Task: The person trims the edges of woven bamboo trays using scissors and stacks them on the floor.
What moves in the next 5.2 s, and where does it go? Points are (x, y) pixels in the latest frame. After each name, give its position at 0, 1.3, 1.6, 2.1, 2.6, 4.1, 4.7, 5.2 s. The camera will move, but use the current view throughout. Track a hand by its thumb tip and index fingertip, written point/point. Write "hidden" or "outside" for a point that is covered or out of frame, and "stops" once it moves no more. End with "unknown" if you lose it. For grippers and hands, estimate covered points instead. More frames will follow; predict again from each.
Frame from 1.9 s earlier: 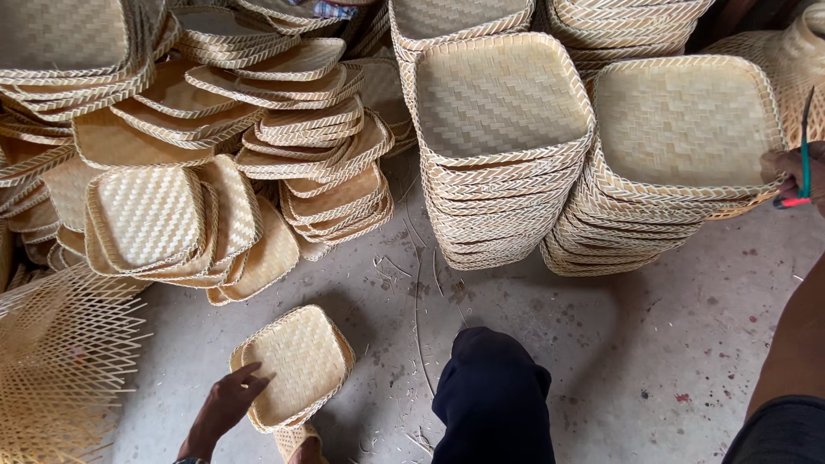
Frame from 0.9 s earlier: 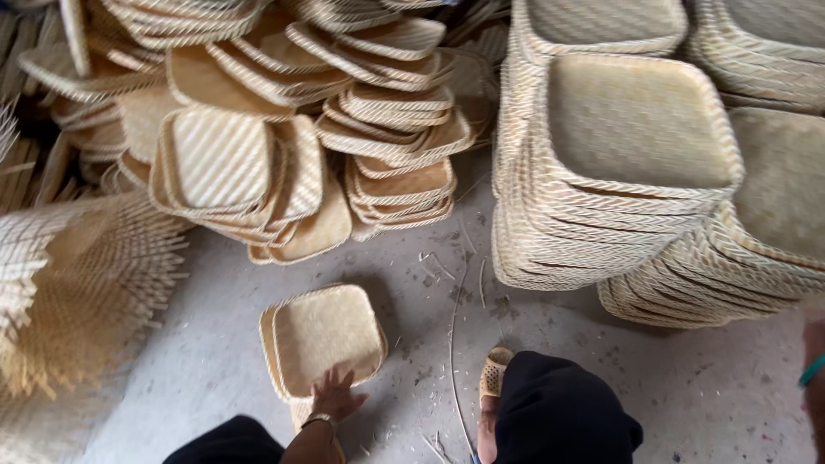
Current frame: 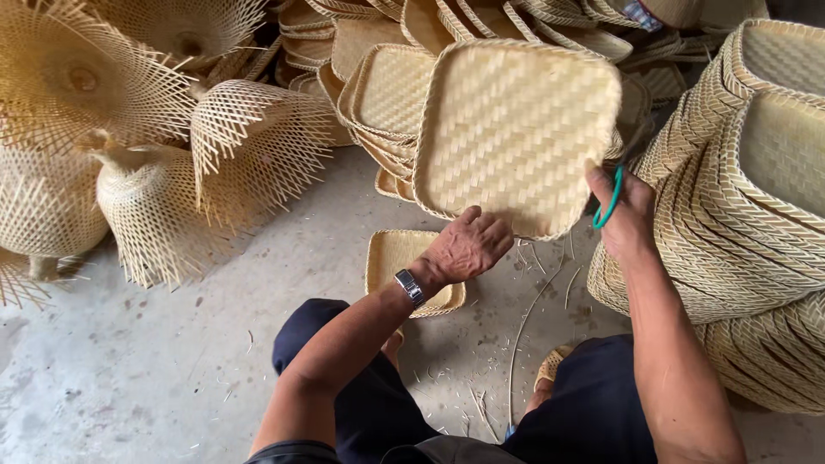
green-handled scissors: (611, 193) (644, 186) (661, 182) (666, 175) (574, 216) (674, 192) (522, 245) (511, 227)
square woven bamboo tray: (518, 138) (531, 165) (546, 134) (522, 96) (499, 84) (596, 92) (533, 158) (542, 211)
left hand: (495, 247)/(502, 233) (357, 140)/(377, 133) (406, 157)/(434, 146) (392, 147)/(413, 139) (380, 143)/(400, 122) (445, 172)/(469, 165) (407, 150)/(423, 153) (453, 163)/(470, 168)
right hand: (589, 168)/(585, 169) (610, 174)/(617, 186) (629, 170)/(632, 181) (652, 167)/(634, 180) (544, 214)/(556, 208) (648, 168)/(647, 202) (515, 259)/(531, 255) (493, 235)/(511, 241)

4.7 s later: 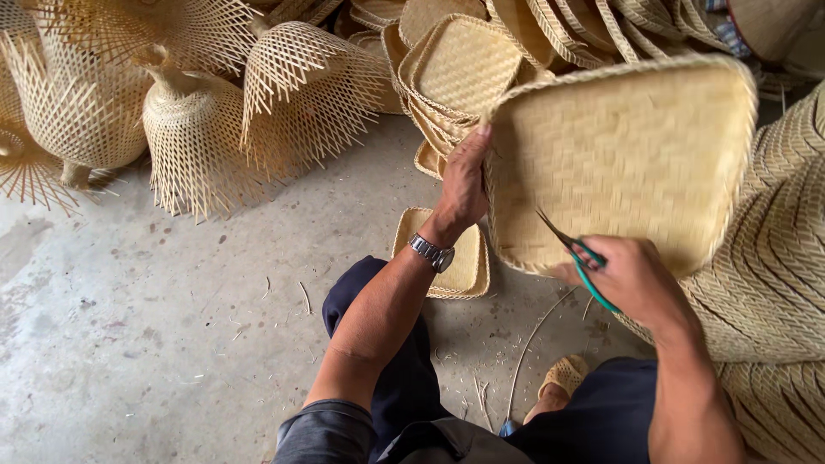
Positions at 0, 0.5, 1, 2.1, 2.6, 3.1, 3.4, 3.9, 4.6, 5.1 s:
green-handled scissors: (577, 251) (570, 231) (553, 234) (540, 236) (542, 206) (579, 229) (571, 226) (621, 204) (641, 188) (716, 205)
square woven bamboo tray: (616, 165) (612, 220) (622, 225) (599, 215) (601, 211) (592, 193) (588, 193) (590, 198) (583, 191) (579, 215)
left hand: (481, 132)/(496, 139) (527, 154)/(540, 164) (529, 151)/(538, 168) (514, 141)/(530, 151) (511, 141)/(520, 157) (489, 131)/(496, 144) (491, 138)/(502, 147) (492, 140)/(503, 156) (486, 139)/(501, 140) (519, 154)/(496, 119)
right hand: (569, 264)/(584, 263) (551, 236)/(565, 246) (534, 240)/(552, 252) (548, 236)/(562, 240) (548, 214)/(563, 221) (559, 227)/(572, 239) (576, 221)/(581, 234) (597, 207)/(602, 230) (640, 200)/(662, 204) (686, 193)/(686, 229)

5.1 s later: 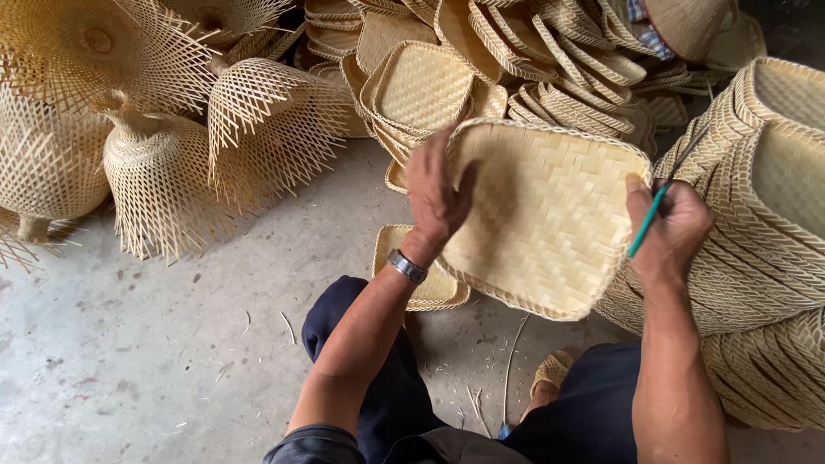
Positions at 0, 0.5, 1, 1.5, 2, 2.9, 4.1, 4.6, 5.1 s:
green-handled scissors: (660, 193) (607, 205) (596, 222) (607, 216) (700, 206) (714, 206) (648, 207) (696, 206) outside
square woven bamboo tray: (541, 217) (509, 223) (515, 226) (514, 231) (581, 212) (526, 137) (576, 118) (623, 134) outside
left hand: (479, 166)/(453, 135) (527, 193)/(515, 146) (524, 192)/(522, 150) (500, 168)/(492, 157) (552, 331)/(575, 251) (434, 159)/(436, 135) (541, 249)/(568, 217) (500, 191)/(470, 143) (482, 185)/(476, 166)
right hand: (633, 185)/(638, 218) (580, 196)/(593, 222) (574, 203)/(594, 231) (587, 205)/(598, 229) (670, 192)/(667, 213) (677, 196)/(686, 200) (624, 199)/(621, 212) (666, 193)/(660, 208) outside

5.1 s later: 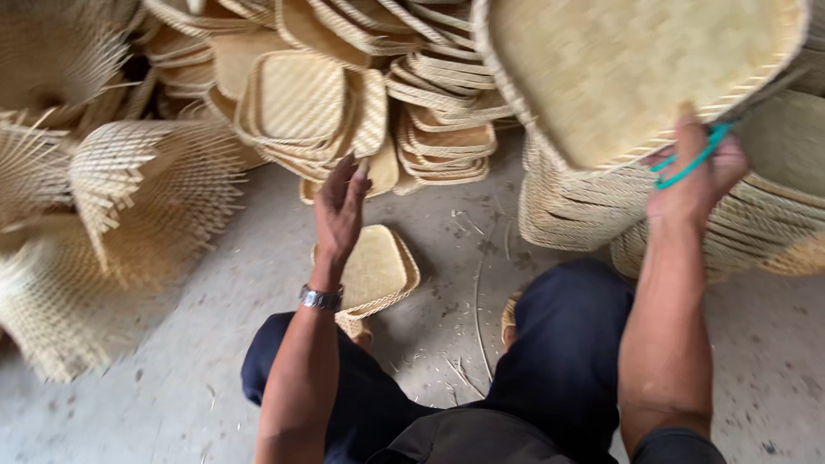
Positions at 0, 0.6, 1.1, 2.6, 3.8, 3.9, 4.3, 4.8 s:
green-handled scissors: (712, 137) outside outside (629, 216) (499, 176) (496, 174) (561, 114) (583, 108)
square woven bamboo tray: (638, 54) outside outside (607, 61) stops
square woven bamboo tray: (367, 267) (367, 267) (363, 274) (403, 219) (434, 148) (397, 176) (463, 83) (435, 94)
left hand: (360, 175)/(353, 156) (406, 249)/(398, 233) (395, 333)/(376, 307) (421, 252)/(423, 241) (255, 164)/(251, 154) (273, 159)/(276, 145) (334, 156)/(367, 148) (313, 155)/(327, 146)
right hand: (688, 113)/(686, 136) outside outside (608, 214)/(624, 214) (477, 178)/(494, 174) (473, 175)/(483, 179) (526, 121)/(530, 112) (565, 103)/(556, 110)

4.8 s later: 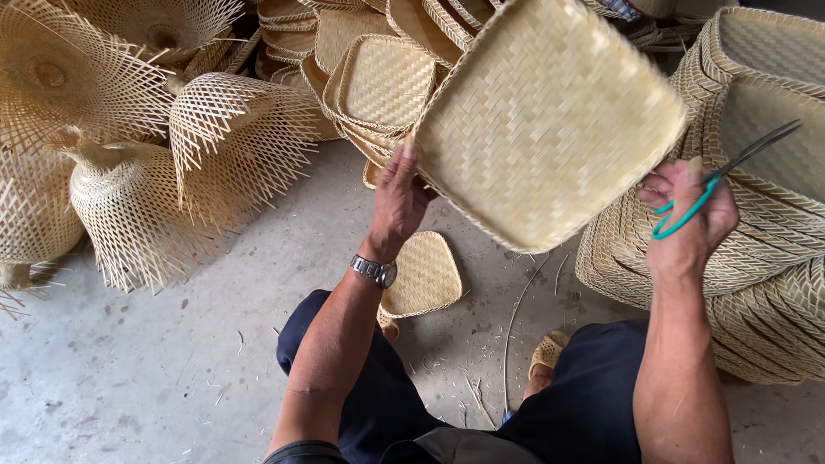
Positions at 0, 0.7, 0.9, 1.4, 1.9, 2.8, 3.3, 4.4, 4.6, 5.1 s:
green-handled scissors: (713, 178) (661, 189) (661, 189) (645, 230) outside outside outside outside outside outside
square woven bamboo tray: (548, 122) (551, 157) (550, 155) (558, 145) (767, 168) outside outside outside outside outside
left hand: (409, 153)/(425, 147) (421, 159)/(444, 154) (441, 168)/(444, 143) (444, 167)/(448, 147) (465, 174)/(478, 165) (475, 184)/(482, 184) (453, 198)/(453, 202) (437, 330)/(434, 298) (433, 323)/(431, 294) (420, 307)/(420, 304)
right hand: (694, 168)/(679, 171) (630, 182)/(633, 201) (628, 183)/(631, 208) (625, 218)/(644, 235) (821, 284)/(815, 294) outside outside outside outside outside

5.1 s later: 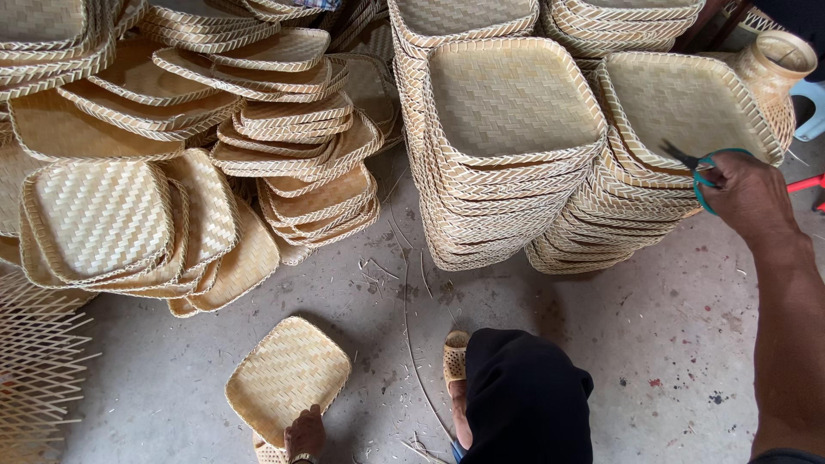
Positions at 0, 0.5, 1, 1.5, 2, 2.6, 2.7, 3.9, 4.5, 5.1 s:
green-handled scissors: (696, 168) (680, 204) (441, 196) (368, 196) (349, 247) (302, 290) (299, 292) (342, 243) (342, 262) (356, 234)
square woven bamboo tray: (687, 110) (325, 226) stops
square woven bamboo tray: (287, 380) (295, 368) (292, 213) (219, 184) (212, 294) (178, 393) (174, 397) (190, 331) (196, 302) (240, 323)
left hand: (319, 413)/(317, 407) (325, 397)/(328, 387) (324, 314)/(322, 297) (109, 367)/(29, 342) (56, 388)/outside (120, 368)/(94, 356) (124, 369)/(97, 358) (65, 370)/(42, 357) (25, 392)/(1, 357) (75, 363)/(87, 345)
right hand: (702, 184)/(714, 176) (683, 202)/(690, 198) (416, 210)/(423, 200) (338, 207)/(326, 189) (322, 263)/(341, 270) (305, 317)/(297, 275) (301, 320)/(301, 281) (304, 273)/(344, 237) (316, 275)/(344, 279) (335, 261)/(353, 263)

